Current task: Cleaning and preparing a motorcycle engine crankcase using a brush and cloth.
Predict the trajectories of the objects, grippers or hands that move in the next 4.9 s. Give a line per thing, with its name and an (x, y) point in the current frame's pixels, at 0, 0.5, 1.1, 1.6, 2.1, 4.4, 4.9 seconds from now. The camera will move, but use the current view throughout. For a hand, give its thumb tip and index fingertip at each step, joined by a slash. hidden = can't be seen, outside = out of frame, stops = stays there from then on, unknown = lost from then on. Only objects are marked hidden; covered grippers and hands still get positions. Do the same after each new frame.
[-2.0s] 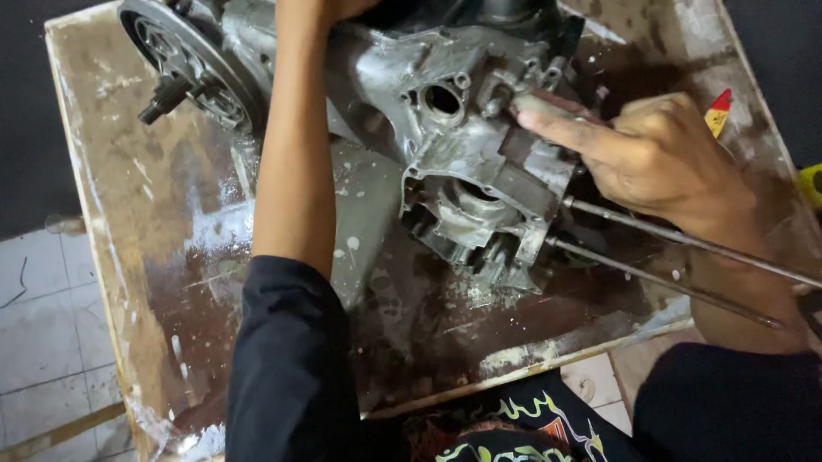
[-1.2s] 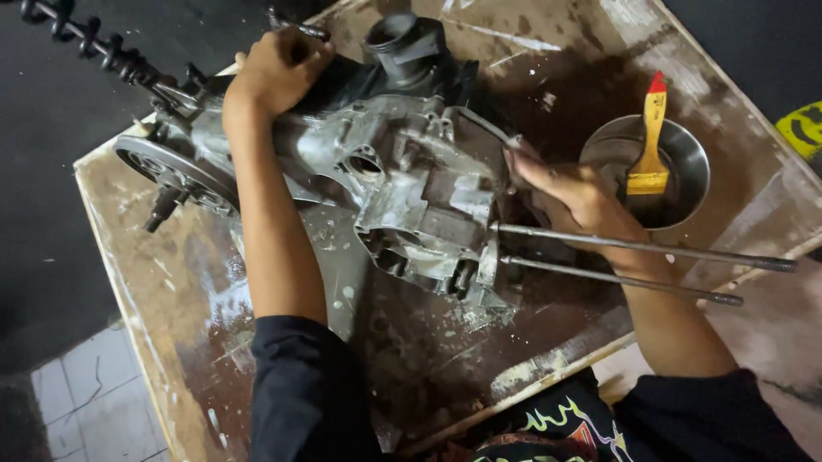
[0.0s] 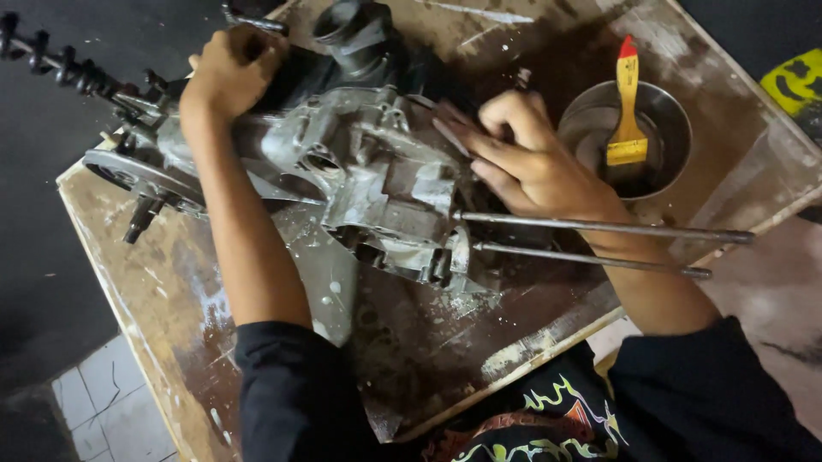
grey metal engine crankcase with long studs: (327, 173) (339, 163) (338, 166) (334, 151) (330, 162) hidden (360, 146)
small folded piece of abrasive cloth: (452, 123) (449, 123) (370, 90) hidden hidden hidden hidden
left hand: (277, 51)/(273, 45) (293, 47)/(276, 48) (262, 35)/(255, 31) (280, 90)/(292, 72) (281, 129)/(284, 89) unknown
right hand: (469, 171)/(456, 137) (474, 170)/(460, 155) (407, 112)/(380, 74) (624, 98)/(623, 88) (580, 111)/(585, 114) (390, 256)/(387, 230) (396, 262)/(382, 239)

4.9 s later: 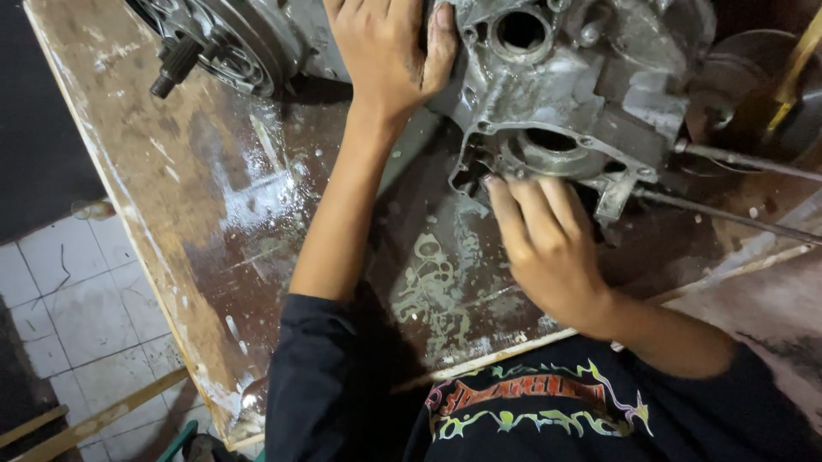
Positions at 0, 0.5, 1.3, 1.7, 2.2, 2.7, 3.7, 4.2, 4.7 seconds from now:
small folded piece of abrasive cloth: hidden (496, 158) (479, 169) (475, 169) (499, 159) (504, 159) (517, 216) (487, 84) (529, 87)
left hand: (441, 10)/(423, 1) (443, 11)/outside (453, 12)/outside (453, 10)/outside (452, 13)/outside (458, 9)/outside (443, 37)/(450, 25) (448, 97)/(446, 81) (504, 117)/(515, 80)
right hand: (506, 206)/(499, 176) (513, 181)/(507, 148) (477, 184)/(486, 154) (480, 185)/(483, 168) (495, 191)/(495, 163) (502, 157)/(503, 161) (531, 223)/(546, 199) outside outside/(815, 264)

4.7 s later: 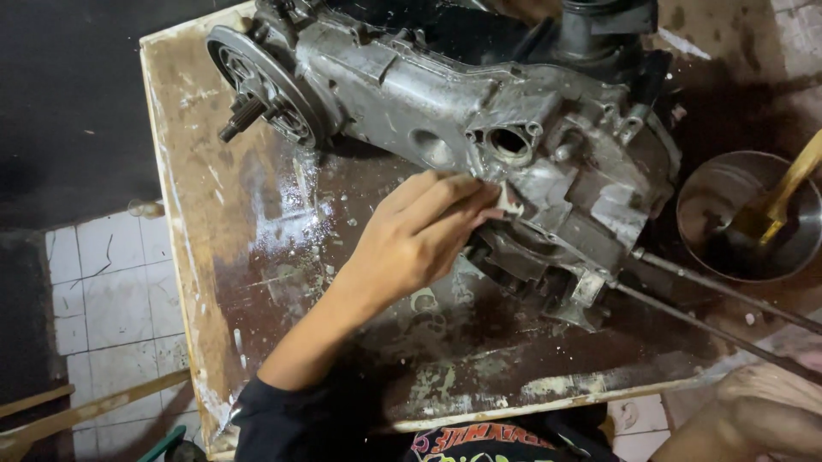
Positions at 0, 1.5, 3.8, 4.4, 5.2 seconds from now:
small folded piece of abrasive cloth: (506, 199) (483, 193) hidden (587, 411) (391, 253)
left hand: (482, 219)/(493, 192) (453, 203)/(476, 179) (316, 279)/(312, 278) (549, 431)/(541, 388) (410, 289)/(380, 250)
right hand: outside/(807, 394) outside/(748, 359) (804, 210)/(799, 204) (619, 382)/(638, 381) (492, 383)/(494, 367)

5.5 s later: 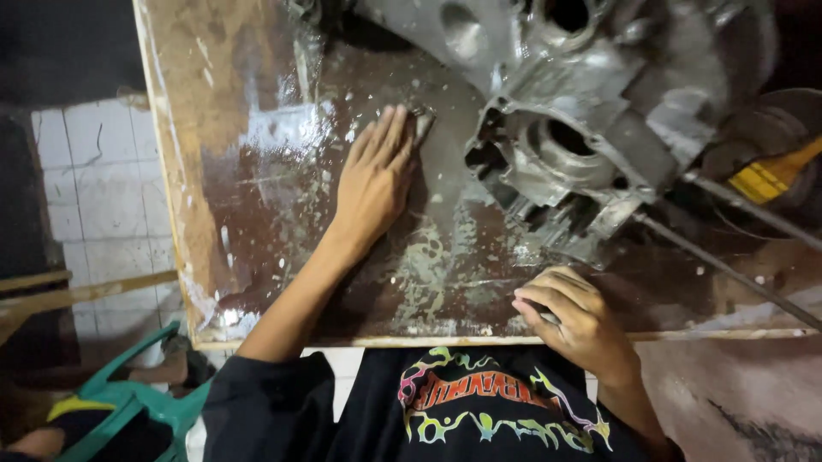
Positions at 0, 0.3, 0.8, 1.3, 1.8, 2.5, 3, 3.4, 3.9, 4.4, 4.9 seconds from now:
small folded piece of abrasive cloth: (419, 127) (432, 157) (491, 92) (532, 107) (508, 94) (558, 87) (556, 88) (544, 91) (485, 74) (502, 94) outside
left hand: (407, 170)/(408, 129) (401, 180)/(412, 161) (450, 115)/(469, 77) (522, 154)/(526, 85) (488, 115)/(509, 96) (531, 107)/(543, 82) (521, 109)/(527, 89) (516, 109)/(522, 86) (467, 88)/(470, 93) (470, 118)/(493, 102) (467, 37)/(476, 7)
right hand: (512, 304)/(519, 291) (596, 312)/(600, 302) (744, 333)/(741, 287) (819, 336)/(753, 273) (810, 320)/(724, 272) (806, 337)/(746, 274) (795, 331)/(736, 268) (806, 331)/(723, 262) (805, 323)/(735, 263) (769, 308)/(742, 271) (788, 321)/(711, 272)

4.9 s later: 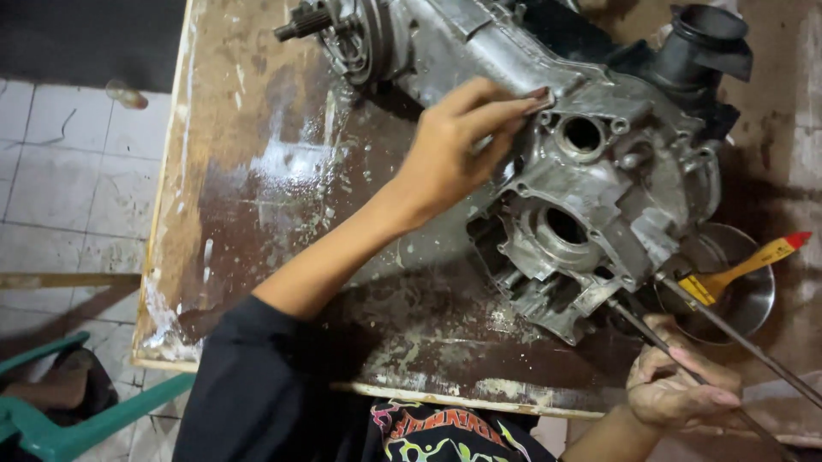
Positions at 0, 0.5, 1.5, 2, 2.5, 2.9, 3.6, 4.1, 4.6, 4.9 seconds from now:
grey metal engine crankcase with long studs: (552, 135) (567, 129) (572, 129) (570, 139) (577, 128) (576, 127) (577, 131) (566, 140) (542, 136) (572, 146)
small folded piece of abrasive cloth: (539, 100) (546, 129) (507, 132) (539, 156) (562, 128) (556, 118) (531, 170) (563, 188) (438, 214) (395, 154)
left hand: (510, 122)/(523, 102) (510, 143)/(547, 111) (480, 158)/(517, 145) (489, 172)/(535, 156) (523, 142)/(561, 114) (516, 134)/(554, 99) (483, 180)/(537, 167) (509, 200)/(559, 176) (444, 187)/(451, 176) (379, 166)/(391, 150)
right hand: (731, 403)/(668, 354) (740, 403)/(684, 363) (746, 393)/(691, 360) (745, 402)/(689, 366) (755, 398)/(684, 365) (747, 396)/(697, 347) (755, 390)/(704, 356) (738, 394)/(697, 352) (704, 383)/(712, 353) (715, 374)/(759, 344)

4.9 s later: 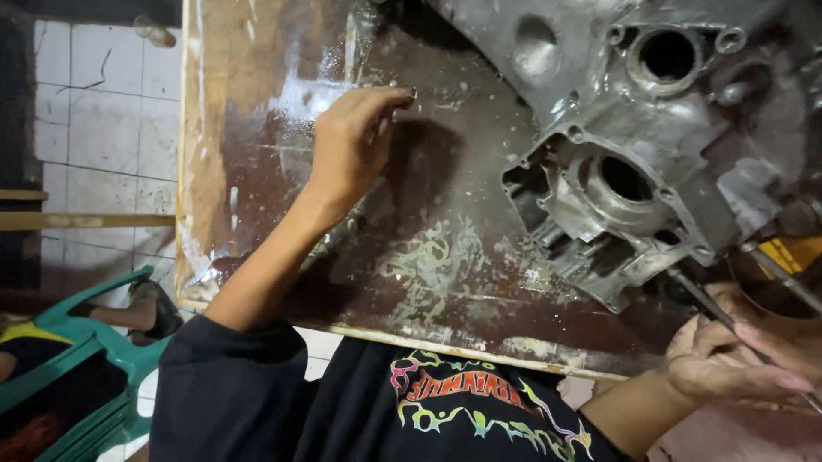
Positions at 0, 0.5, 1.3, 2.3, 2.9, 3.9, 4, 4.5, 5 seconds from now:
grey metal engine crankcase with long studs: (623, 83) (583, 94) (608, 110) (601, 83) (610, 92) (607, 102) (612, 104) (604, 101) (582, 96)
small folded piece of abrasive cloth: (407, 99) (415, 134) (515, 208) (584, 234) (556, 214) (610, 248) (591, 211) (648, 238) (640, 257)
left hand: (389, 113)/(401, 93) (398, 175)/(417, 143) (508, 228)/(508, 221) (567, 254)/(586, 240) (531, 228)/(553, 211) (581, 246)/(597, 248) (562, 219)/(581, 214) (619, 245)/(639, 231) (595, 271)/(627, 254)
right hand: (767, 354)/outside (726, 324)/(775, 367) (736, 368)/(779, 377) (757, 321)/(816, 391) (768, 324)/outside (758, 377)/(771, 357) (743, 367)/(794, 375) (753, 389)/(771, 357) (731, 358)/(755, 360)

